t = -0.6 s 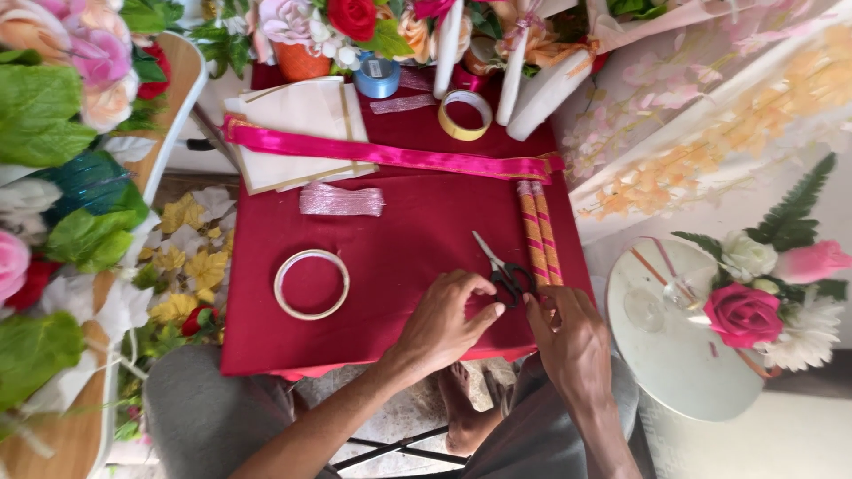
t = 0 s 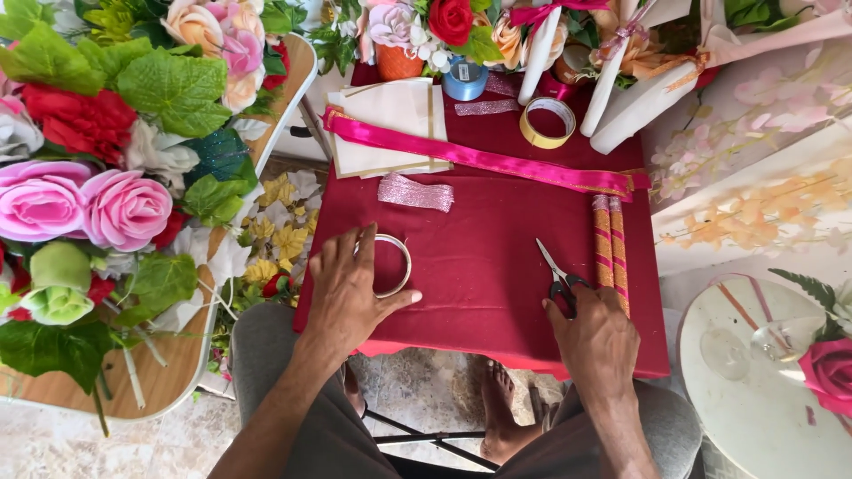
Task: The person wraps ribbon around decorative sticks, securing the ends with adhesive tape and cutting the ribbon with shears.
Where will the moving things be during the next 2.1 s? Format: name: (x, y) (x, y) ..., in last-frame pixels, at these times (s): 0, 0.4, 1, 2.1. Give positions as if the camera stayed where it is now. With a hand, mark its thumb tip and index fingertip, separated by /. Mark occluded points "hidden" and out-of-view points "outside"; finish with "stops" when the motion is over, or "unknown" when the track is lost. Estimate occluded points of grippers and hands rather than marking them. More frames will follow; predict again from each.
thin white adhesive tape roll: (381, 265) (405, 283) (487, 385) (542, 437)
black-handled scissors: (559, 277) (557, 276) (592, 386) (633, 442)
left hand: (421, 290)/(371, 225) (430, 321)/(400, 250) (495, 421)/(508, 347) outside/(580, 415)
right hand: (550, 305)/(578, 289) (551, 305)/(572, 302) (587, 411)/(562, 380) (575, 425)/(577, 435)

